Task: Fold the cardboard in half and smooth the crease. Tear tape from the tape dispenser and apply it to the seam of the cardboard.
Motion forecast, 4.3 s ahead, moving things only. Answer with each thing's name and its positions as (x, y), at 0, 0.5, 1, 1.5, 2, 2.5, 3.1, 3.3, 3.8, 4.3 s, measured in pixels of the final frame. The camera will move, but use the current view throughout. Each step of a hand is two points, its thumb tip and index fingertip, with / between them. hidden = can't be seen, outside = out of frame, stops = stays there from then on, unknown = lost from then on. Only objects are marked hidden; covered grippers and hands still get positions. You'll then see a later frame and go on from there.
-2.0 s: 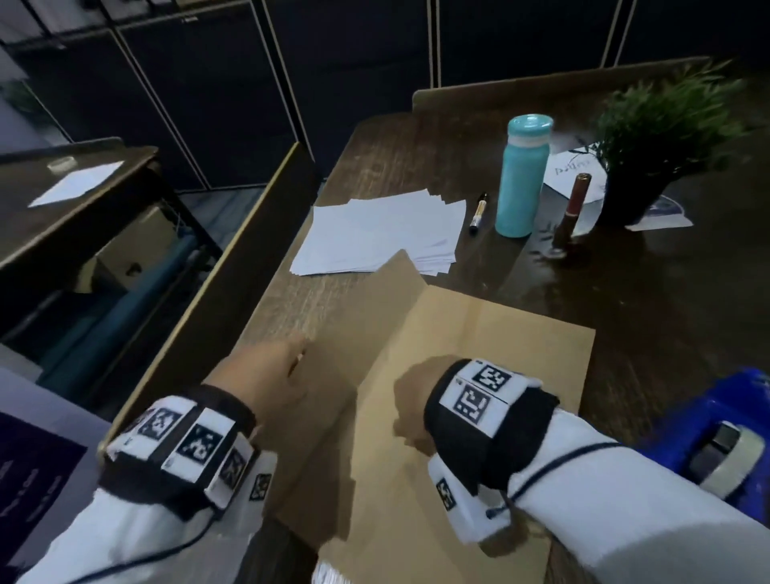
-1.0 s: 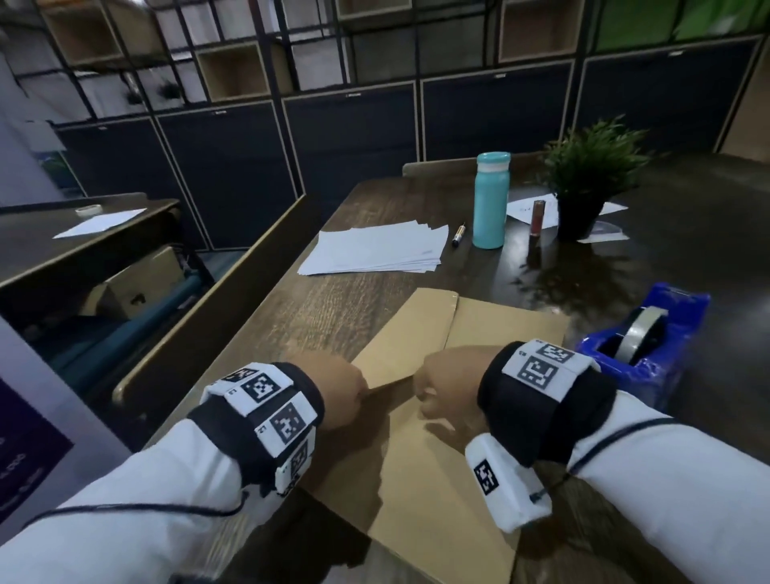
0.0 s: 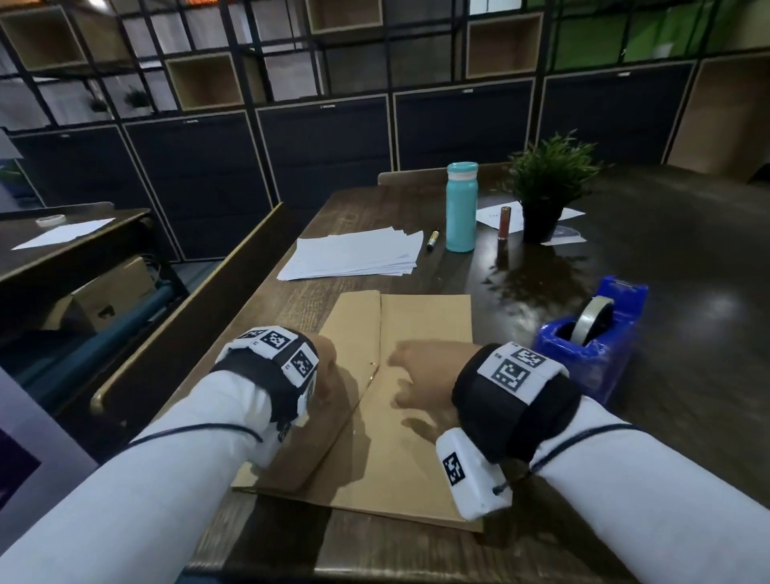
brown cardboard envelope: (394, 392) (436, 385) stops
blue tape dispenser: (592, 340) (564, 370) (565, 362) (536, 338) (525, 340) (522, 355) (498, 349) (512, 354) (501, 351) (500, 352)
right hand: (393, 397)/(395, 366) (560, 274)/(570, 265) (579, 267)/(592, 281) (589, 291)/(595, 305) (545, 325)/(556, 322) (555, 309)/(545, 291) (514, 314)/(513, 289) (536, 325)/(534, 315) (547, 293)/(543, 273) (540, 316)/(515, 265)

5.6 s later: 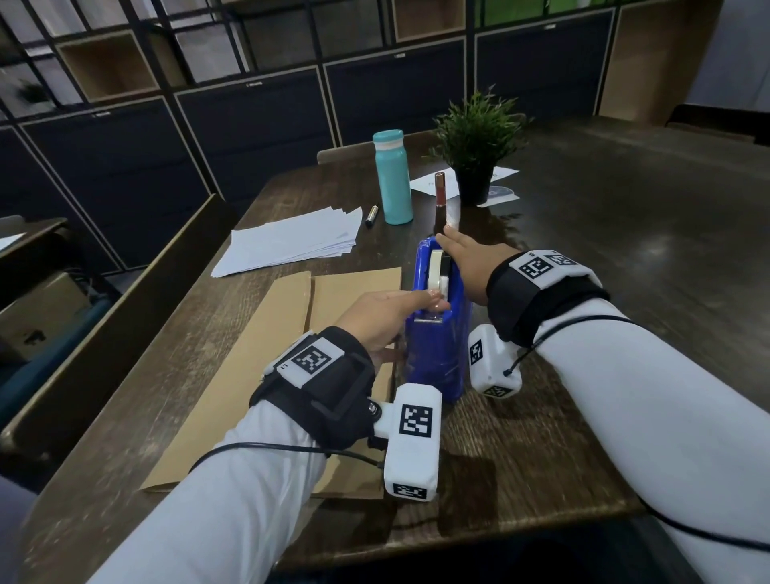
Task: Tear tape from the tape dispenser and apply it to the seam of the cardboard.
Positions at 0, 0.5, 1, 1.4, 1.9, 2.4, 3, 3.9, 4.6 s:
piece of clear tape: hidden (434, 302) (432, 324) (432, 329) (312, 331) (232, 341) (229, 361) (230, 362) (230, 427)
left hand: (443, 292)/(447, 306) (441, 306)/(447, 316) (434, 329)/(444, 341) (432, 329)/(437, 351) (307, 330)/(322, 334) (248, 348)/(262, 353) (231, 373)/(242, 373) (217, 456)/(235, 408) (228, 462)/(236, 397)
right hand: (479, 293)/(441, 235) (480, 289)/(441, 233) (476, 290)/(439, 234) (473, 293)/(439, 235) (449, 230)/(441, 184) (220, 338)/(232, 356) (221, 360)/(234, 359) (228, 363)/(230, 369) (235, 419)/(232, 421)

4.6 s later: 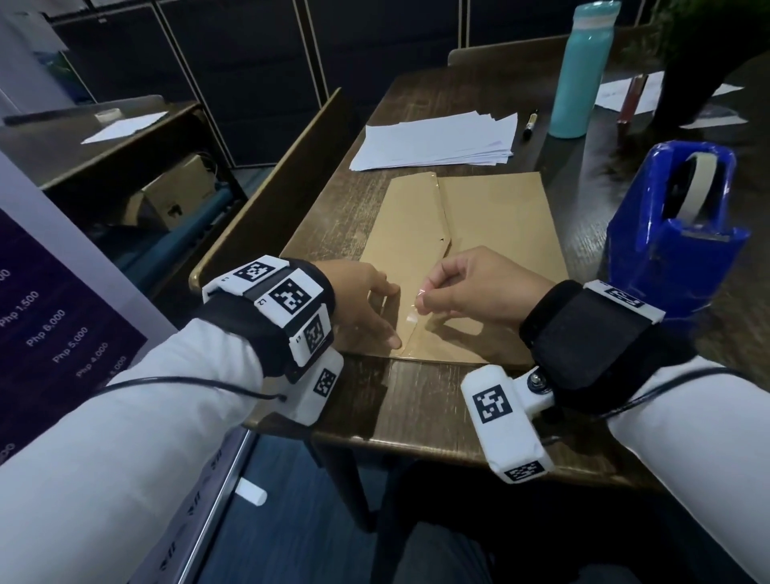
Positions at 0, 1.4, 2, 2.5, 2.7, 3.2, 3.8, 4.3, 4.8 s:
piece of clear tape: (414, 313) (401, 335) (402, 337) (401, 338) (402, 340) (402, 338) (405, 336) (407, 335) (403, 342)
left hand: (399, 347)/(395, 289) (384, 349)/(396, 320) (395, 350)/(393, 332) (399, 338)/(391, 338) (403, 343)/(390, 335) (409, 351)/(392, 329) (405, 347)/(405, 297) (404, 345)/(405, 298) (402, 352)/(408, 291)
right hand: (417, 306)/(419, 307) (403, 327)/(403, 329) (406, 332)/(406, 330) (404, 334)/(407, 331) (402, 332)/(407, 331) (402, 334)/(407, 333) (405, 328)/(407, 326) (406, 332)/(422, 308) (396, 346)/(424, 318)

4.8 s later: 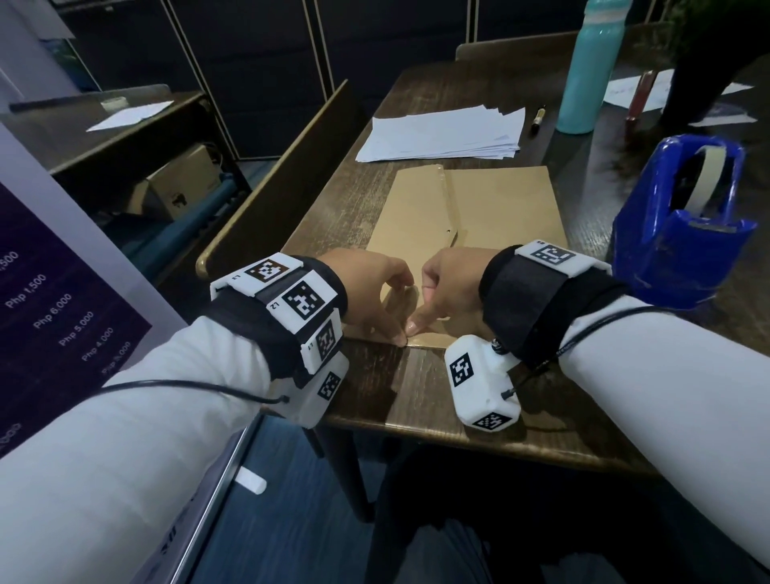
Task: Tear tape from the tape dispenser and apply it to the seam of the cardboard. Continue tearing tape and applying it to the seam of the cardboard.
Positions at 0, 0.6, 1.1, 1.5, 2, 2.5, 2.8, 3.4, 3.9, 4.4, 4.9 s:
blue tape dispenser: (681, 224) (681, 224) (681, 224) (681, 224) (681, 224) (681, 224) (681, 224) (675, 243) (673, 237) (679, 235) (687, 233)
left hand: (406, 339)/(413, 280) (405, 341)/(412, 277) (407, 341)/(413, 279) (407, 338)/(414, 278) (406, 338)/(413, 278) (403, 300)/(410, 267) (523, 199)/(521, 190) (754, 223)/(702, 235) (693, 229)/(683, 228) (713, 175)/(676, 205) (687, 217)/(681, 230)
right hand: (401, 333)/(429, 306) (398, 331)/(428, 307) (406, 326)/(430, 307) (405, 330)/(431, 310) (409, 324)/(429, 306) (467, 256)/(472, 247) (613, 152)/(600, 150) (729, 122)/(715, 155) (706, 116)/(699, 174) (686, 130)/(703, 186) (689, 120)/(717, 190)

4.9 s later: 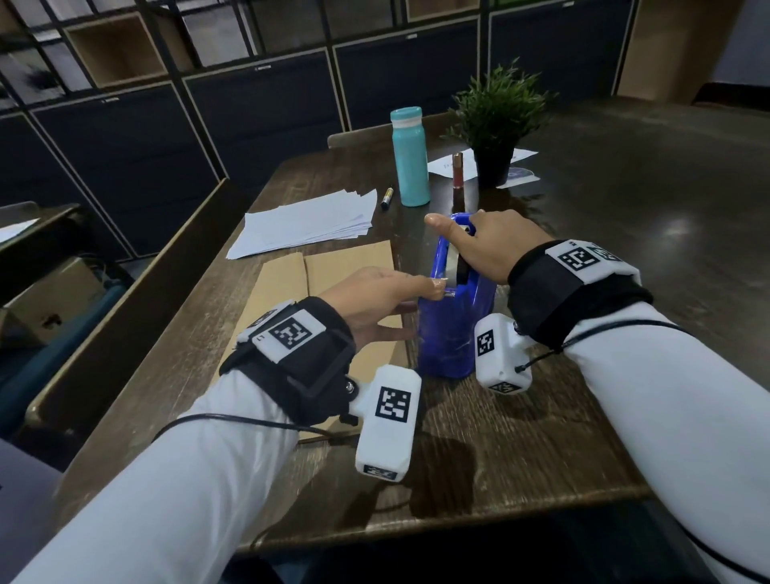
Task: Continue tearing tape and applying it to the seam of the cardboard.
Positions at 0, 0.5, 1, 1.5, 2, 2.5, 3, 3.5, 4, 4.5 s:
blue tape dispenser: (455, 299) (456, 298) (455, 298) (453, 299) (454, 298) (454, 300) (455, 281) stops
piece of clear tape: hidden (450, 294) (444, 300) (441, 304) (437, 304) (432, 310) (306, 271) (278, 282) (269, 292) (281, 319)
left hand: (443, 291)/(442, 301) (447, 298)/(448, 311) (446, 305)/(448, 315) (442, 309)/(432, 325) (436, 309)/(418, 323) (431, 314)/(415, 325) (302, 292)/(315, 286) (276, 308)/(298, 289) (265, 321)/(283, 298) (249, 377)/(265, 372)
right hand: (429, 217)/(476, 258) (427, 220)/(474, 257) (424, 225)/(477, 259) (418, 230)/(473, 269) (422, 223)/(475, 241) (420, 232)/(463, 223) (334, 257)/(328, 249) (280, 267)/(278, 276) (262, 276)/(269, 280) (279, 309)/(284, 316)

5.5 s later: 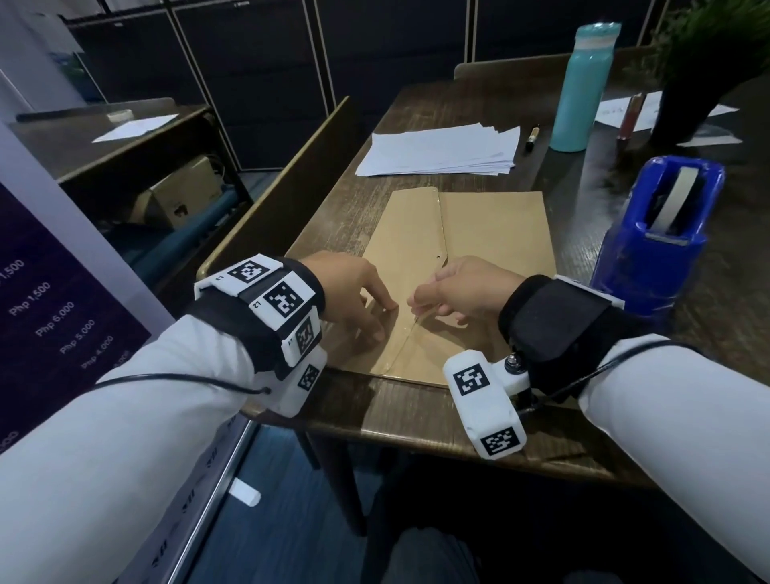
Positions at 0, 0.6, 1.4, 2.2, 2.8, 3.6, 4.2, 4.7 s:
left hand: (386, 339)/(396, 312) (388, 340)/(398, 312) (410, 331)/(399, 314) (412, 340)/(397, 308) (412, 334)/(397, 303) (402, 346)/(393, 311) stops
right hand: (407, 299)/(410, 311) (408, 302)/(413, 317) (411, 310)/(413, 320) (407, 319)/(413, 319) (411, 317)/(414, 318) (399, 326)/(430, 304) (407, 321)/(431, 306) (406, 323)/(432, 305)

